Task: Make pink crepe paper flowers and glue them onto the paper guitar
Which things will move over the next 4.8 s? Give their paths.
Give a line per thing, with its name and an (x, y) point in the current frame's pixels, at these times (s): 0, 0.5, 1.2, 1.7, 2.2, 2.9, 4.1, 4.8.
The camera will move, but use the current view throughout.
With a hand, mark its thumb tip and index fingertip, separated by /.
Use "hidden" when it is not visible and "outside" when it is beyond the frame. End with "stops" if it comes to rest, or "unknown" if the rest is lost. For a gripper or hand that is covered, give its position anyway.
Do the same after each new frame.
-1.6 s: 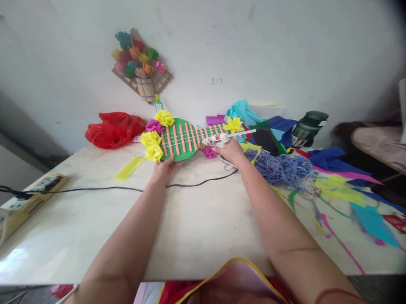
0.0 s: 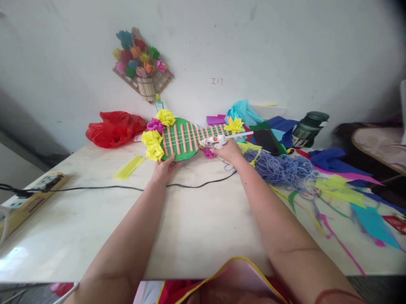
green paper guitar with flowers: (184, 138) (184, 137) (181, 138) (173, 135) (173, 134) (177, 134) (179, 134) (185, 135)
pink crepe paper flower: (210, 153) (210, 153) (210, 153) (210, 153) (210, 153) (210, 152) (211, 146) (205, 143)
white hot glue gun: (215, 141) (217, 140) (218, 140) (207, 149) (190, 166) (193, 169) stops
left hand: (176, 155)/(170, 147) (176, 155)/(170, 147) (174, 154)/(168, 146) (167, 152)/(162, 146) (167, 151)/(161, 144) (170, 152)/(166, 146) (172, 153)/(168, 147) (176, 154)/(172, 147)
right hand: (211, 149)/(215, 146) (213, 148)/(218, 144) (213, 147)/(218, 144) (206, 156)/(209, 151) (191, 170)/(192, 162) (213, 149)/(215, 148) (214, 147)/(212, 145) (208, 143)/(207, 140)

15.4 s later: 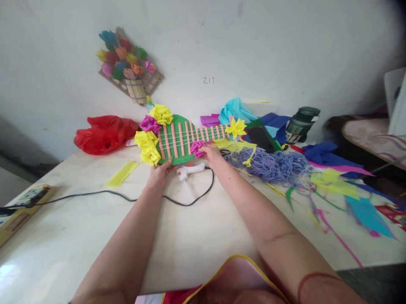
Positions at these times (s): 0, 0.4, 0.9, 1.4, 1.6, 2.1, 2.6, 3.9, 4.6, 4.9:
green paper guitar with flowers: (182, 139) (183, 138) (183, 138) (183, 138) (177, 137) (170, 136) (171, 136) stops
pink crepe paper flower: (197, 149) (198, 149) (198, 150) (198, 150) (194, 145) (186, 138) (187, 139) (187, 140) (189, 141) (191, 141)
left hand: (174, 158)/(167, 149) (174, 159)/(167, 150) (173, 159)/(167, 149) (173, 159)/(167, 149) (170, 158)/(164, 149) stops
right hand: (199, 150)/(198, 148) (199, 150)/(199, 149) (199, 150)/(199, 148) (198, 148)/(197, 147) (196, 147)/(194, 144) (214, 132)/(205, 136) (215, 145)/(214, 134) (223, 131)/(214, 131) (225, 125)/(209, 130) (226, 127)/(212, 130)

